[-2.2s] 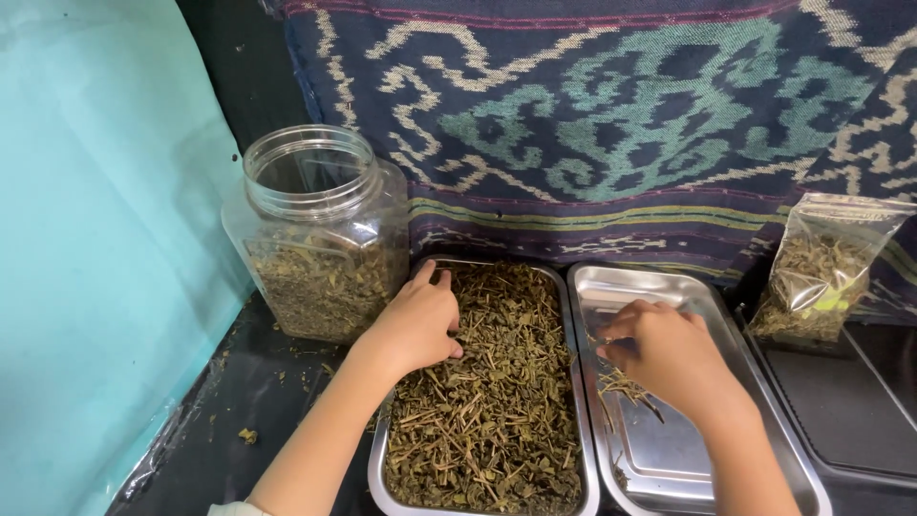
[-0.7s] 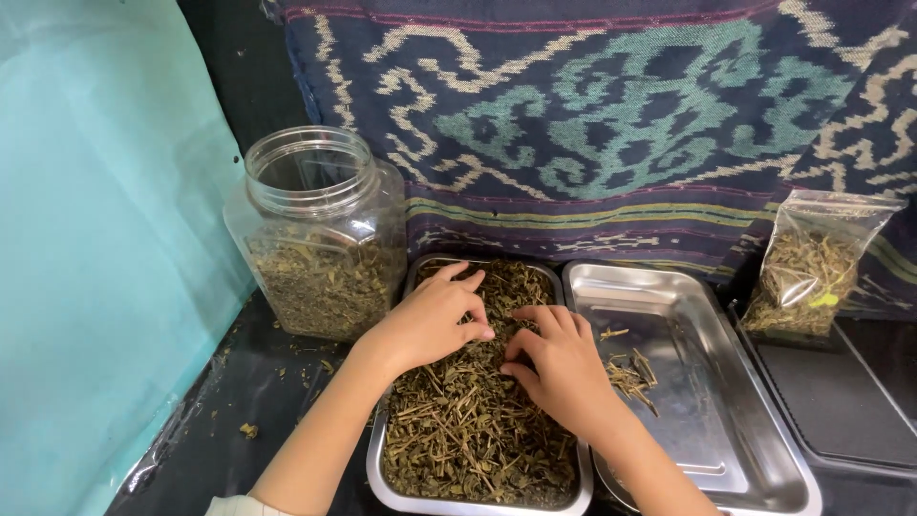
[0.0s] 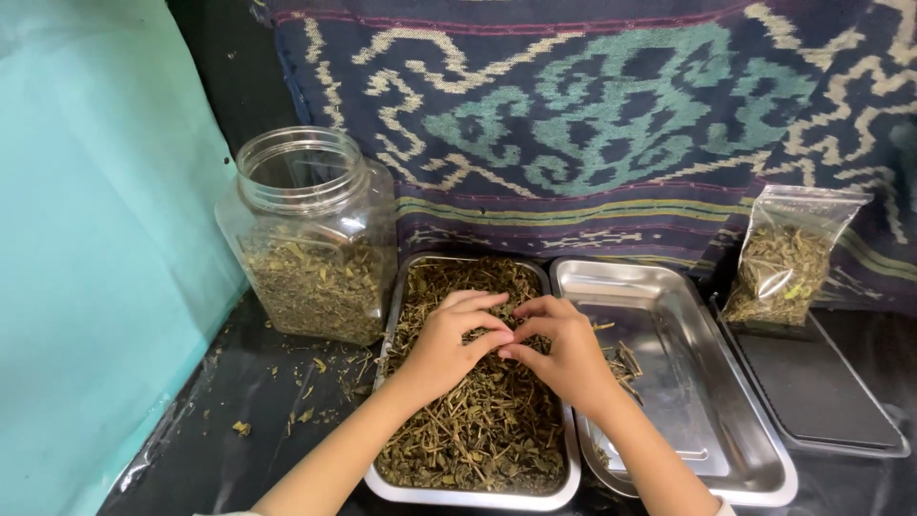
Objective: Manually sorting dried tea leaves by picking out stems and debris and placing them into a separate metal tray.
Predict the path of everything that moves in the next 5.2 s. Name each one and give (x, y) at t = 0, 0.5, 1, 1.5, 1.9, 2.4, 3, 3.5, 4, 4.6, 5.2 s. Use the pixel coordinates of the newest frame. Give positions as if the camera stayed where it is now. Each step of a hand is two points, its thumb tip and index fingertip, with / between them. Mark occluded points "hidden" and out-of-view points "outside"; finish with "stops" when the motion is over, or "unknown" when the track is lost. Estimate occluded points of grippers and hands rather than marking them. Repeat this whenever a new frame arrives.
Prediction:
short brown tea stem: (513, 337) (603, 327) hidden hidden hidden hidden hidden hidden hidden hidden hidden
thin forked tea stem: hidden hidden hidden hidden hidden hidden hidden (550, 352) (600, 324) (628, 330) hidden
left hand: (509, 334)/(508, 334) (451, 317)/(451, 314) (474, 308)/(468, 297) (464, 297)/(457, 305) (483, 311)/(461, 319) (491, 320)/(480, 315) (508, 343)/(499, 340) (498, 343)/(491, 337) (468, 326)/(464, 323) (456, 324)/(453, 326) (464, 330)/(461, 334)
right hand: (502, 347)/(510, 343) (614, 318)/(619, 314) (552, 337)/(558, 302) (526, 360)/(551, 302) (536, 358)/(555, 311) (533, 368)/(530, 354) (524, 404)/(527, 398) (551, 361)/(545, 360) (610, 339)/(609, 334) (638, 346)/(639, 344) (634, 359)/(635, 357)

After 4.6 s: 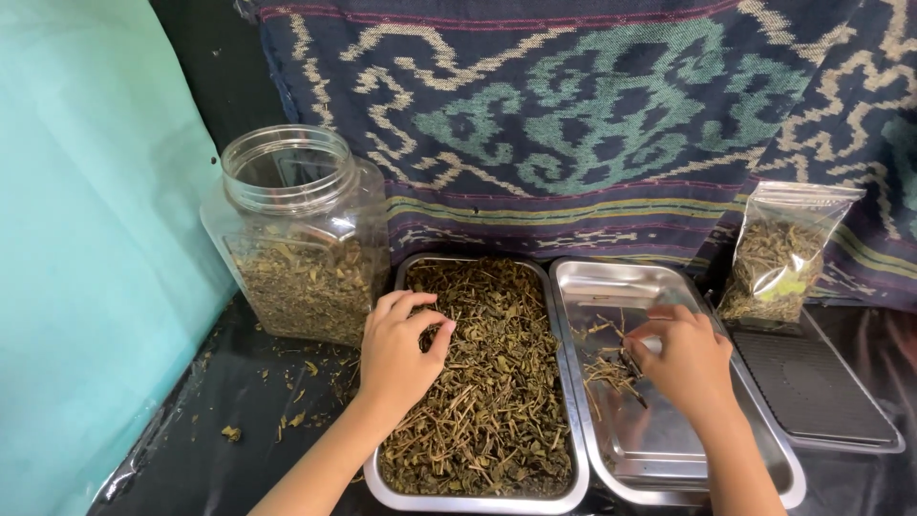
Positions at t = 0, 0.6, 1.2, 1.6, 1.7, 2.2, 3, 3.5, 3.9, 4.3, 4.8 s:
left hand: (448, 324)/(445, 327) (456, 330)/(453, 334) (478, 366)/(478, 356) (481, 398)/(466, 378) (474, 382)/(466, 369) (483, 383)/(475, 380) (489, 374)/(483, 364) (463, 365)/(453, 372) (462, 387)/(445, 387) (491, 384)/(486, 384) (504, 392)/(501, 390)
right hand: (632, 344)/(633, 342) (629, 357)/(629, 355) (573, 359)/(568, 337) (518, 397)/(507, 367) (523, 390)/(516, 357) (520, 393)/(520, 380) (530, 375)/(531, 366) (628, 349)/(631, 341) (575, 364)/(575, 343) (523, 387)/(519, 364) (510, 400)/(508, 384)

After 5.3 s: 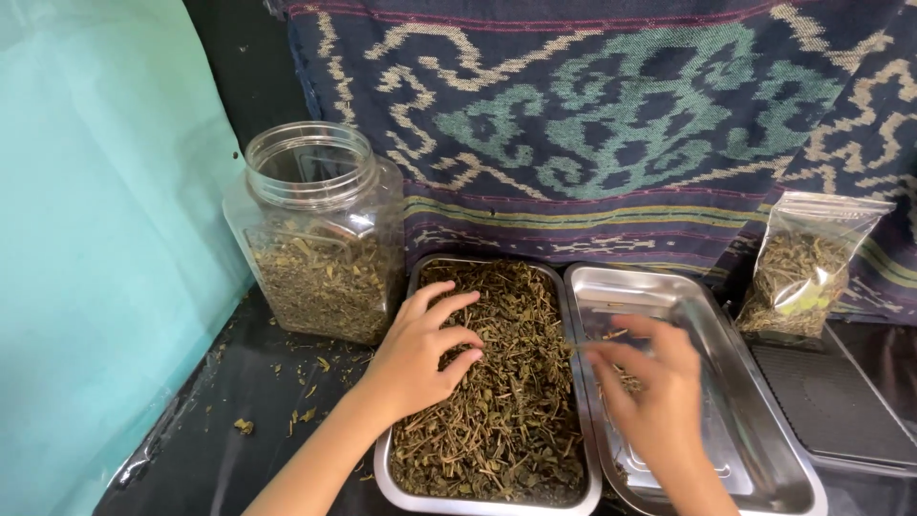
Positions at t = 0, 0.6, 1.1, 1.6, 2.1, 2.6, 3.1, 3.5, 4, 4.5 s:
thin dried tea stem: hidden hidden (501, 361) (526, 375) (626, 346) hidden hidden hidden hidden hidden
small dried tea stem: hidden hidden hidden hidden hidden hidden hidden hidden (543, 389) (622, 356)
left hand: (480, 354)/(480, 353) (474, 361)/(473, 362) (491, 362)/(486, 358) (507, 372)/(512, 352) (471, 344)/(471, 337) (472, 348)/(472, 340) (492, 394)/(491, 385) (494, 377)/(484, 379) (488, 373)/(481, 375) (455, 355)/(459, 362)
right hand: (592, 360)/(590, 347) (598, 367)/(612, 346) (554, 378)/(556, 355) (537, 390)/(537, 379) (635, 353)/(639, 351) (635, 378)/(642, 363) (546, 407)/(544, 388) (522, 434)/(524, 426) (548, 388)/(548, 385) (629, 355)/(636, 350)

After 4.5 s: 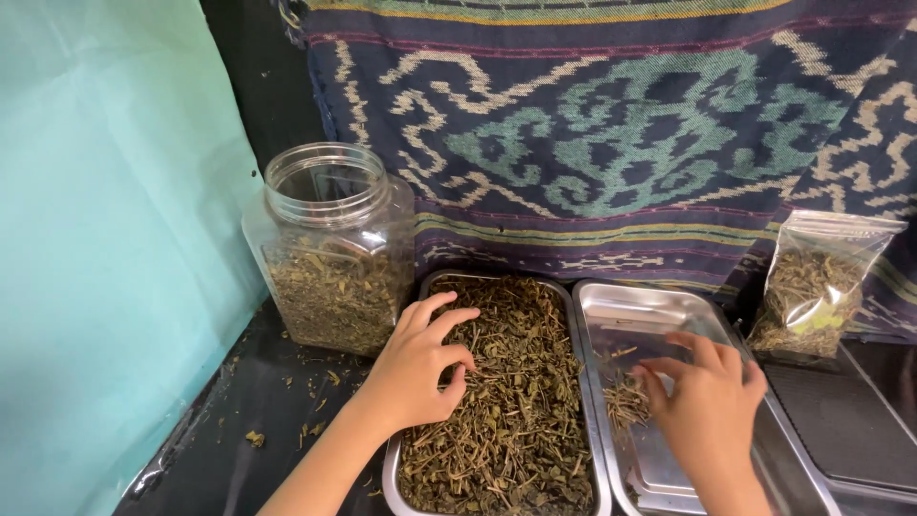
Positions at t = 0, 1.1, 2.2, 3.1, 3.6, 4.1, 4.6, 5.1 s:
long dried tea stem: hidden hidden (527, 404) (530, 395) (530, 399) (556, 380) (581, 371) (579, 387)
left hand: (464, 370)/(467, 377) (472, 377)/(465, 377) (527, 398)/(524, 390) (520, 395)/(521, 389) (523, 396)/(524, 393) (513, 379)/(507, 371) stops
right hand: (637, 372)/(645, 367) (619, 384)/(634, 369) (532, 410)/(534, 400) (544, 403)/(536, 386) (537, 408)/(533, 393) (566, 390)/(566, 377) (598, 385)/(595, 379) (584, 399)/(591, 399)

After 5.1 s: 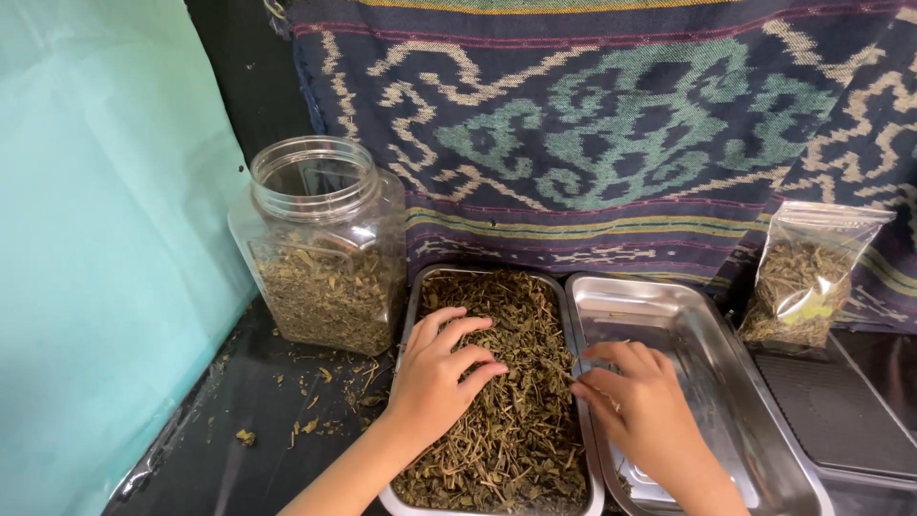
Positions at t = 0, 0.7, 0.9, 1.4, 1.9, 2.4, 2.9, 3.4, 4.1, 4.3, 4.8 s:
small dried tea stem: hidden hidden (529, 380) (534, 387) (609, 364) hidden hidden hidden hidden hidden hidden
left hand: (503, 369)/(493, 362) (515, 380)/(517, 375) (525, 385)/(530, 381) (530, 388)/(537, 380) (497, 381)/(499, 373) (487, 405)/(498, 397) (490, 399)/(491, 398) (490, 400)/(495, 394) (491, 406)/(496, 398) (497, 401)/(493, 399) (502, 386)/(497, 381)
right hand: (576, 391)/(583, 391) (550, 400)/(546, 362) (527, 407)/(522, 379) (524, 400)/(519, 392) (614, 371)/(615, 365) (524, 432)/(530, 406) (511, 434)/(516, 425) (530, 410)/(533, 408) (541, 412)/(541, 406) (533, 433)/(528, 407) (538, 419)/(543, 413)

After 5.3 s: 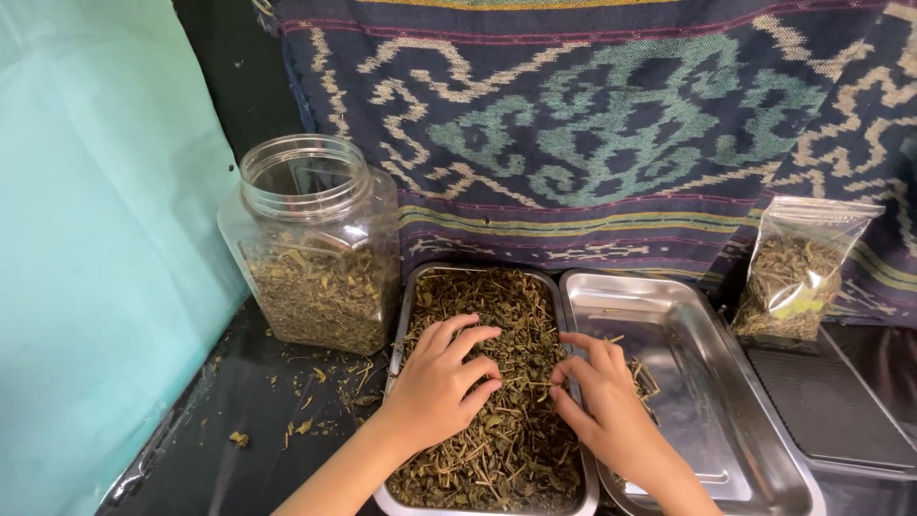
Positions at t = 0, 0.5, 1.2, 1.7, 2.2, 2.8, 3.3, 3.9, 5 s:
short dried tea stem: (552, 384) (543, 394) (631, 359) hidden hidden hidden hidden hidden hidden
short dried tea stem: hidden hidden hidden hidden (521, 397) (572, 364) hidden hidden hidden
short dried tea stem: hidden hidden hidden hidden hidden hidden hidden (519, 400) (631, 352)
left hand: (501, 384)/(494, 379) (500, 381)/(496, 377) (497, 376)/(493, 374) (506, 386)/(502, 380) (515, 396)/(510, 389) (509, 401)/(503, 390) (505, 412)/(505, 408) (515, 407)/(509, 398) (465, 353)/(462, 348)
right hand: (556, 390)/(556, 394) (542, 396)/(543, 397) (639, 363)/(642, 356) (535, 405)/(529, 367) (525, 404)/(526, 397) (577, 374)/(577, 363) (608, 370)/(616, 339) (524, 407)/(524, 396) (639, 357)/(644, 356)

